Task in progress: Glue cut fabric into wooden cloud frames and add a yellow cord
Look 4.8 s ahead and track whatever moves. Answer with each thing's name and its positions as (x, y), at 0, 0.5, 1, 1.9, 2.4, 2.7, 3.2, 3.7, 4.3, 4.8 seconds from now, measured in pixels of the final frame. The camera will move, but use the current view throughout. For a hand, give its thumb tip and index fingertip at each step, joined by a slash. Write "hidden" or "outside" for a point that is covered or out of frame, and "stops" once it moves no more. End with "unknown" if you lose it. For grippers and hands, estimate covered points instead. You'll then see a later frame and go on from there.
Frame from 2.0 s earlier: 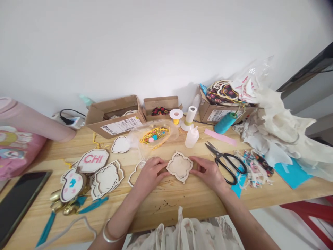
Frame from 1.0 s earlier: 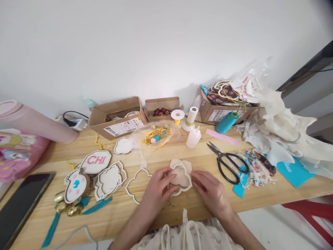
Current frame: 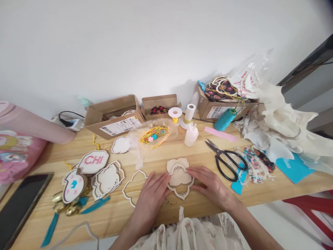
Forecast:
ornate wooden cloud frame: (180, 181) (178, 174) (177, 172) stops
left hand: (169, 189)/(173, 177) (169, 174)/(174, 163) (169, 179)/(171, 164) (167, 175)/(170, 163) (166, 175)/(169, 163) (166, 174)/(169, 164) (165, 174)/(169, 165) (165, 174)/(167, 166) (165, 174)/(169, 165) (165, 174)/(168, 162)
right hand: (191, 186)/(185, 172) (189, 183)/(187, 174) (187, 176)/(183, 163) (188, 175)/(185, 162) (188, 177)/(184, 161) stops

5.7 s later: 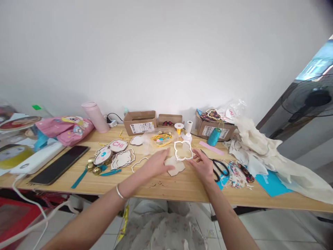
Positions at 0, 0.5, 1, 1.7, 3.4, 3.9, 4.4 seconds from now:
ornate wooden cloud frame: (183, 151) (181, 152) (177, 155) (172, 161) (167, 140) (154, 137) (158, 140)
left hand: (171, 166)/(173, 150) (168, 157)/(172, 148) (171, 173)/(177, 150) (165, 164)/(169, 153) unknown
right hand: (188, 158)/(191, 149) (186, 159)/(190, 148) (183, 162)/(186, 152) (178, 165)/(177, 153) (170, 144)/(173, 153) (185, 140)/(192, 133) (181, 140)/(182, 130)

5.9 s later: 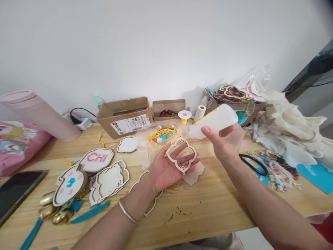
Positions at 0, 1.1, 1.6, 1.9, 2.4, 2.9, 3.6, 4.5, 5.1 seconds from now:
left hand: (172, 143)/(188, 145) (172, 143)/(189, 147) (170, 143)/(188, 147) (171, 143)/(188, 147) (173, 145)/(190, 150) stops
right hand: (201, 125)/(209, 113) (203, 122)/(209, 112) (206, 125)/(204, 119) (206, 121)/(207, 120) (209, 118)/(210, 117) (207, 119)/(209, 119) (205, 120)/(207, 120) (202, 124)/(206, 124) (199, 125)/(205, 125)

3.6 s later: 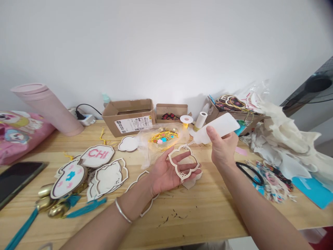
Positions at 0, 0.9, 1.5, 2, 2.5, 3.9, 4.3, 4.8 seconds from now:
translucent white glue bottle: (216, 128) (215, 131) (213, 131) (212, 131) (210, 133) (206, 135) (205, 136) (208, 136)
right hand: (207, 126)/(209, 127) (204, 129)/(207, 130) (201, 130)/(206, 130) (198, 130)/(203, 131) (196, 132)/(201, 133) (191, 135)/(198, 136) stops

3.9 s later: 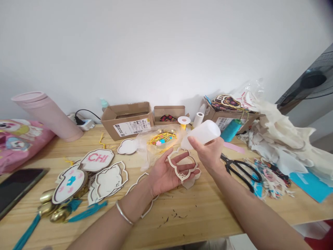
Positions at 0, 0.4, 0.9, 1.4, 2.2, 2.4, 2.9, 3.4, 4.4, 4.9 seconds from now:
translucent white glue bottle: (201, 135) (201, 136) (204, 136) (201, 137) (217, 129) (217, 130) (215, 131) (214, 132) stops
right hand: (187, 136)/(194, 137) (187, 137)/(194, 136) (187, 138)/(195, 138) (188, 137)/(195, 135) (204, 129)/(208, 130) (203, 129)/(208, 132) (201, 131)/(206, 134) (197, 134)/(204, 136) stops

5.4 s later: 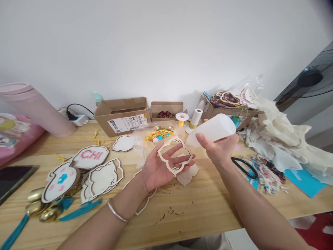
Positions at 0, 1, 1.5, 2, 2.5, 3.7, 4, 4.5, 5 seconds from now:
ornate wooden cloud frame: (175, 156) (177, 158) (180, 160) stops
translucent white glue bottle: (212, 131) (213, 129) (207, 131) (206, 132) (204, 134) (196, 140) (193, 142) (202, 135) (195, 142)
left hand: (165, 140)/(184, 147) (167, 142)/(187, 148) (169, 143)/(190, 149) (170, 144)/(190, 150) (170, 144)/(190, 147) (170, 145)/(187, 145) (171, 146)/(187, 143) (169, 144)/(186, 144) (172, 146)/(189, 143)
right hand: (194, 133)/(202, 132) (196, 131)/(204, 131) (190, 133)/(197, 135) (191, 131)/(197, 132) (185, 136)/(192, 139) (179, 140)/(188, 140) (176, 143)/(186, 142) (186, 135)/(193, 138) (177, 147)/(187, 143)

